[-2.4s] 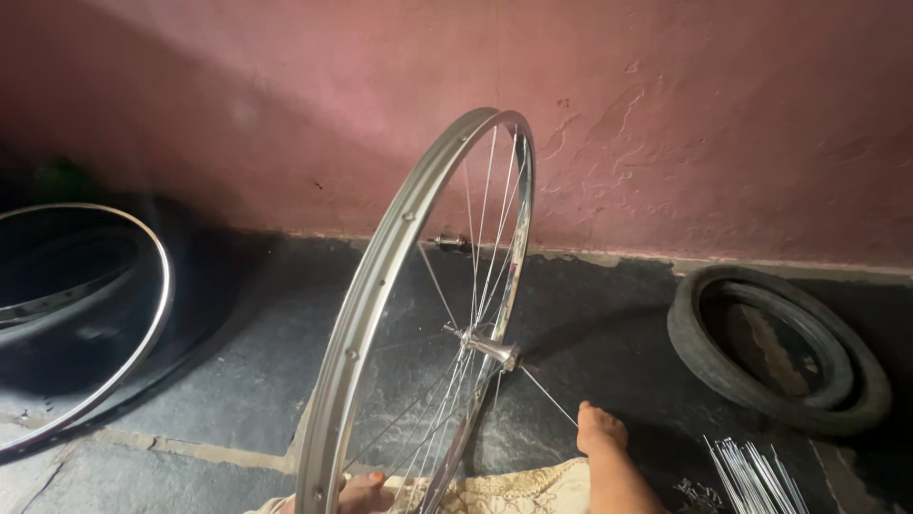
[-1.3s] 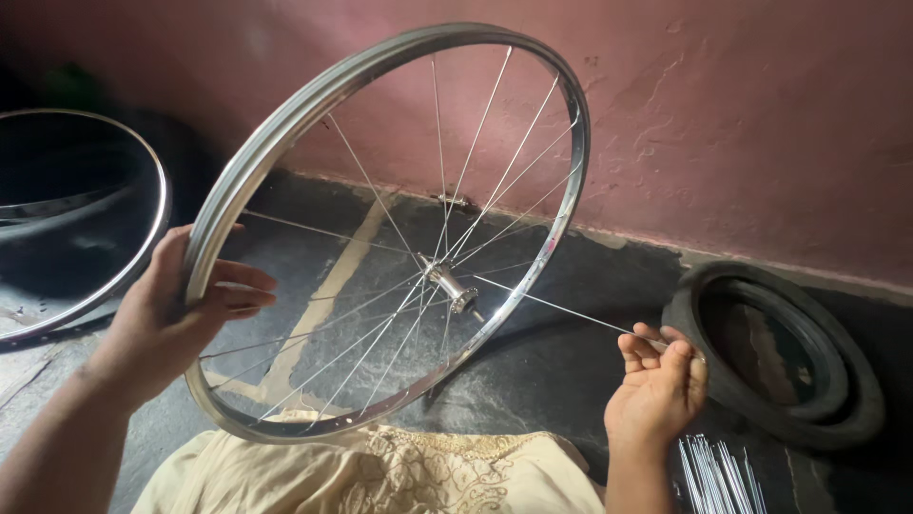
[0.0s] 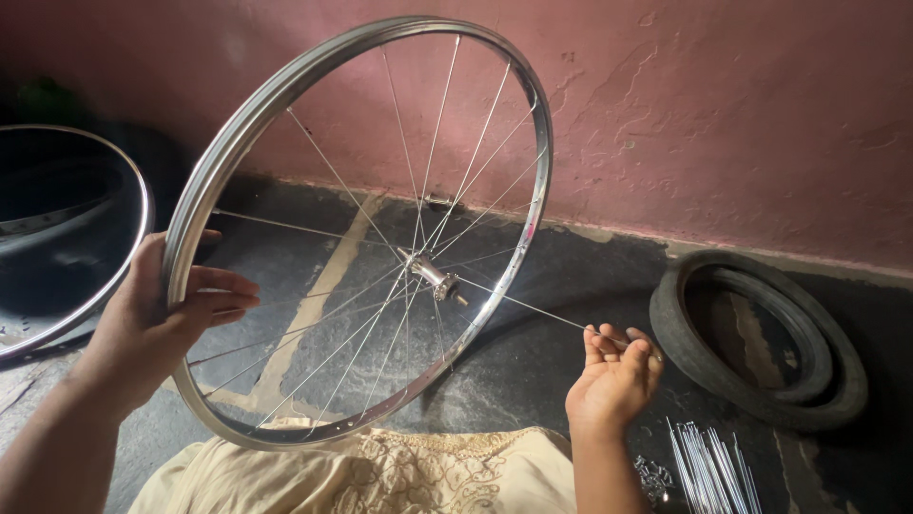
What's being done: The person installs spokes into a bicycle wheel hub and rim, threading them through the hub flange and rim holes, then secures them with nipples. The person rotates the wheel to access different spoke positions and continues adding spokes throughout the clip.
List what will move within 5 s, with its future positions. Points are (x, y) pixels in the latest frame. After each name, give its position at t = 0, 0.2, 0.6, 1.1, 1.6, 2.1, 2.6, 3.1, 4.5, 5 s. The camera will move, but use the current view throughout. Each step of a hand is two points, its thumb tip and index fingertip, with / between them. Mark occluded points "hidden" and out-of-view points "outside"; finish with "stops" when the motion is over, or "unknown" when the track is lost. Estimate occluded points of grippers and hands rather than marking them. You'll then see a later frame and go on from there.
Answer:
silver bicycle wheel with hub: (382, 246) (378, 246) (369, 244) (366, 244) (368, 247) (370, 249) (394, 261) (410, 272) (384, 284) (387, 288)
thin metal spoke: (542, 313) (538, 311) (529, 312) (522, 310) (522, 308) (514, 307) (521, 308) (408, 271) (335, 264) (324, 266)
left hand: (206, 300)/(206, 235) (203, 296)/(200, 234) (192, 283)/(186, 225) (189, 288)/(182, 230) (186, 289)/(183, 229) (190, 299)/(189, 238) (247, 332)/(240, 275) (293, 369)/(288, 309) (254, 256)/(262, 253) (253, 239)/(252, 240)
right hand: (646, 340)/(634, 332) (642, 340)/(631, 331) (640, 339)/(629, 330) (623, 334)/(611, 324) (626, 336)/(615, 327) (602, 340)/(594, 330) (600, 332)/(588, 329) (459, 285)/(481, 273) (437, 310)/(460, 293) (436, 312)/(456, 296)

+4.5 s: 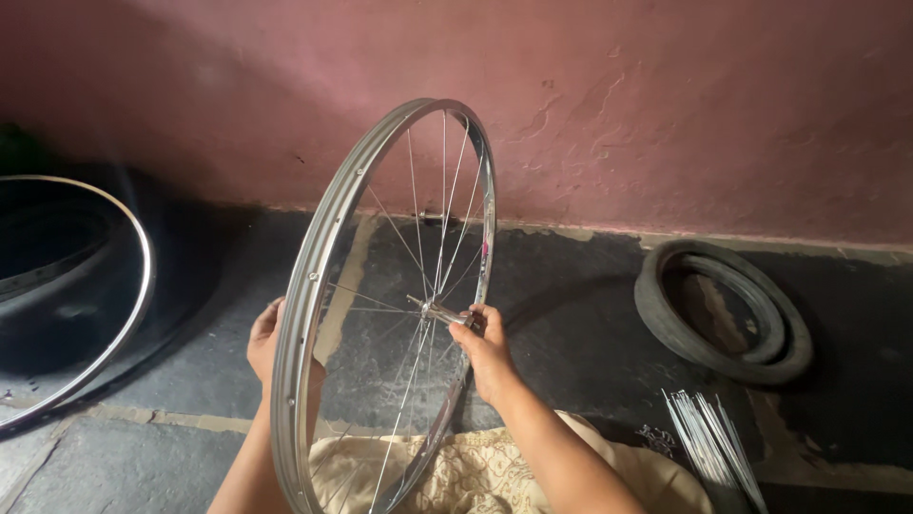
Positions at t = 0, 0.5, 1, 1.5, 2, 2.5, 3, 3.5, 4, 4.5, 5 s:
silver bicycle wheel with hub: (402, 307) (401, 309) (395, 308) (410, 308) (405, 310) (442, 296) (415, 300) (424, 305) (426, 308) (429, 304) (406, 299)
bundle of metal spokes: (716, 454) (716, 454) (716, 454) (716, 454) (716, 454) (716, 454) (716, 454) (716, 454) (716, 454) (731, 471) (764, 483)
left hand: (281, 296)/(285, 292) (281, 281)/(278, 281) (276, 291)/(270, 286) (377, 287)/(321, 293) (342, 303)/(355, 287) (301, 399)/(322, 328) (339, 404)/(328, 320) (360, 397)/(371, 312) (346, 421)/(376, 336) (340, 429)/(357, 351) (316, 418)/(326, 351)
right hand: (452, 324)/(468, 305) (451, 326)/(466, 308) (450, 325)/(465, 307) (452, 324)/(467, 307) (451, 324)/(456, 307) (475, 316)/(465, 308) (471, 316)/(461, 305) (471, 323)/(461, 312) (618, 361)/(610, 338) (685, 456)/(691, 444) (690, 465)/(694, 450)

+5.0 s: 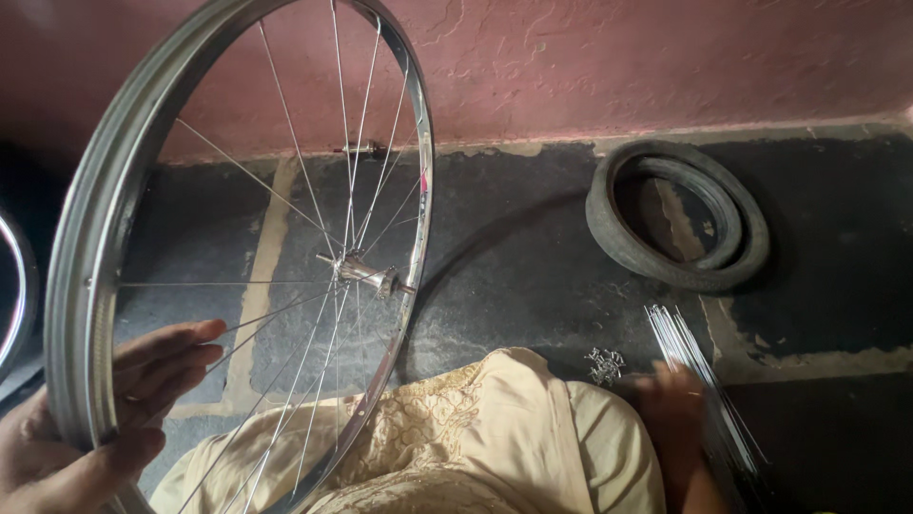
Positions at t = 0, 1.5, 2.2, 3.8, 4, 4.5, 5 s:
silver bicycle wheel with hub: (278, 257) (277, 250) (314, 249) (424, 261) (401, 272) (406, 275) (411, 273)
small metal spoke nipple: hidden hidden hidden hidden (592, 432) (478, 374) (480, 376)
left hand: (166, 419)/(180, 335) (143, 421)/(173, 383) (216, 416)/(250, 319) (474, 381)/(483, 376) (472, 354)/(478, 355) (479, 349)/(486, 347) (482, 349)/(492, 348)
right hand: (638, 374)/(641, 359) (603, 287)/(603, 275) (602, 300)/(600, 299) (508, 471)/(491, 461) (599, 433)/(597, 417) (496, 385)/(492, 368) (484, 380)/(488, 373)

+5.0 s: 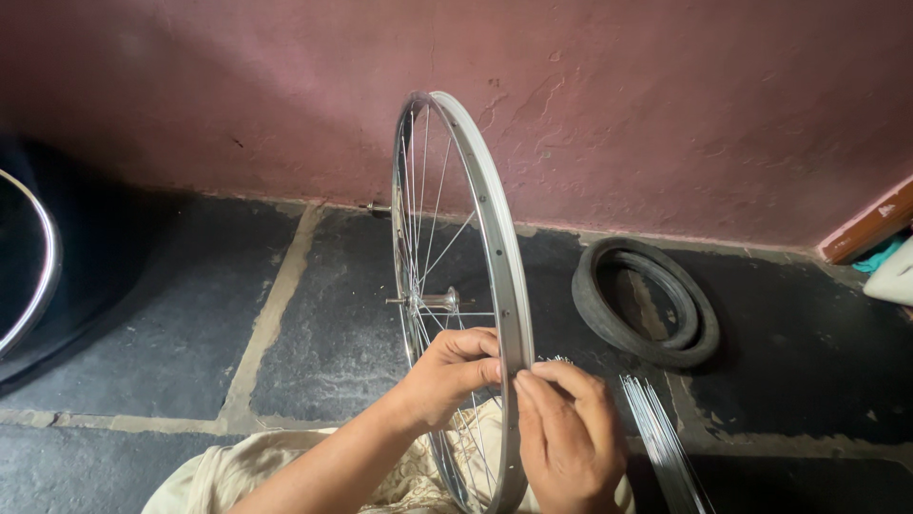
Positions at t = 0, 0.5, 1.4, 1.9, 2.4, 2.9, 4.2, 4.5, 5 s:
silver bicycle wheel with hub: (454, 303) (448, 298) (452, 298) (453, 298) (453, 299) (452, 299) (451, 298) (451, 299) (433, 290)
small metal spoke nipple: (516, 376) (505, 390) hidden hidden hidden hidden hidden hidden hidden
left hand: (504, 369)/(511, 370) (496, 382)/(507, 369) (510, 380)/(522, 384) (506, 382)/(519, 383) (503, 384)/(518, 376) (502, 382)/(518, 375) (507, 381)/(513, 396) (501, 388)/(505, 382) (458, 373)/(446, 306)
right hand: (516, 381)/(525, 370) (511, 407)/(506, 391) (524, 418)/(538, 390) (516, 460)/(553, 423) (516, 478)/(545, 438) (510, 478)/(539, 441) (503, 474)/(521, 437) (502, 474)/(524, 442) (452, 447)/(467, 393)

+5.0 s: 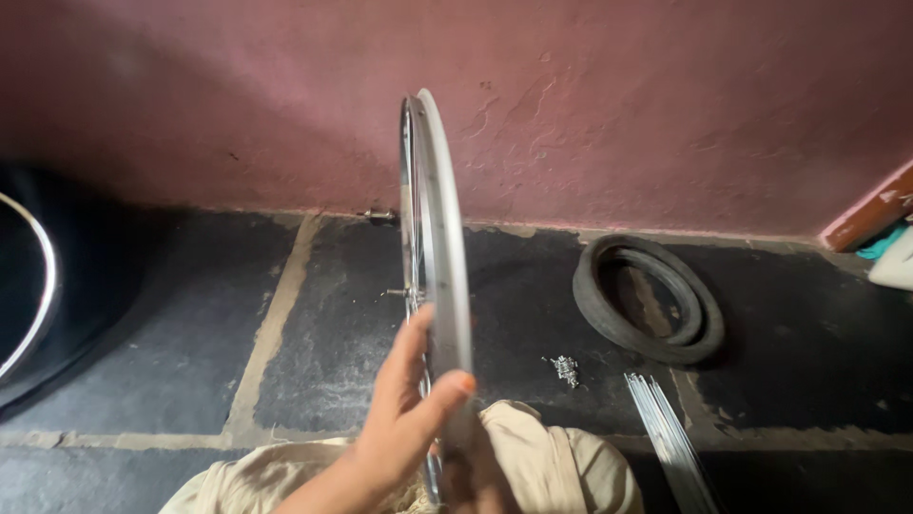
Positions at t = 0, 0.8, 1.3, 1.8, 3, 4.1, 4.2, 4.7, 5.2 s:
silver bicycle wheel with hub: (434, 297) (380, 288) (375, 284) (323, 278) (338, 284) (377, 291) (380, 295) (356, 310) (374, 312)
thin metal spoke: hidden hidden hidden hidden (448, 328) (431, 304) (429, 303) (373, 302) (315, 293)
left hand: (462, 381)/(447, 314) (273, 386)/(281, 313) (287, 423)/(240, 356) (189, 380)/(171, 285) (201, 399)/(183, 306) (297, 446)/(271, 393) (314, 459)/(287, 405) (351, 275)/(357, 274) (265, 268)/(273, 259)
right hand: (459, 454)/(472, 399) (467, 359)/(462, 347) (650, 476)/(672, 475) (678, 495)/(688, 496) (496, 362)/(487, 347) (406, 307)/(414, 286) (413, 303)/(415, 285) (414, 318)/(414, 302) (419, 325)/(436, 284)

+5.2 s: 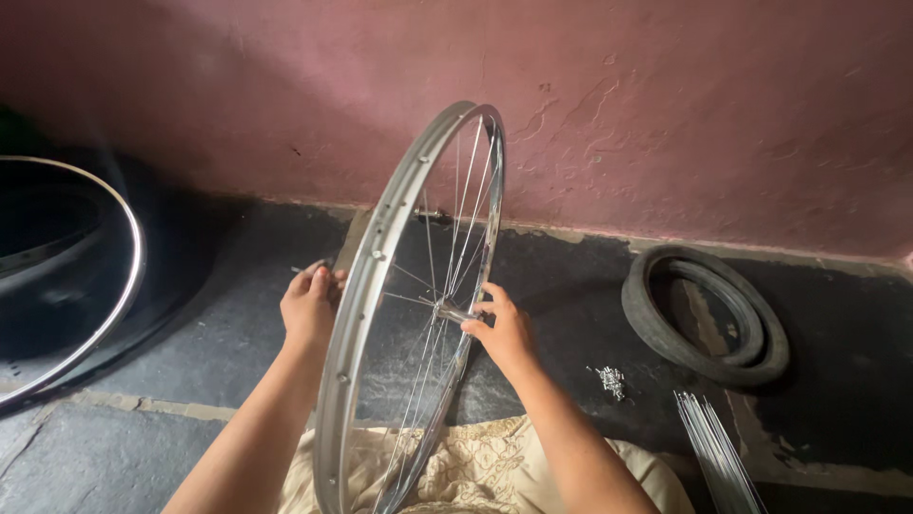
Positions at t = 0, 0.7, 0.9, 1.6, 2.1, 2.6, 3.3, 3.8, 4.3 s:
silver bicycle wheel with hub: (421, 308) (431, 307) (424, 307) (439, 311) (435, 297) (437, 296) (422, 295) (438, 298) (453, 287)
thin metal spoke: (368, 287) (431, 242) (439, 246) (400, 322) (407, 324) hidden hidden hidden hidden
left hand: (324, 259)/(330, 251) (451, 203)/(410, 201) (453, 209)/(454, 206) (372, 333)/(389, 330) (365, 412)/(375, 328) (359, 414)/(354, 314) (376, 440)/(389, 376) (386, 460)/(399, 391) (404, 427)/(408, 384)
right hand: (464, 325)/(484, 285) (455, 323)/(467, 304) (456, 327)/(466, 308) (455, 330)/(455, 311) (447, 318)/(443, 314) (368, 377)/(392, 344) (409, 369)/(411, 364) (410, 366)/(412, 339) (589, 360)/(589, 346)

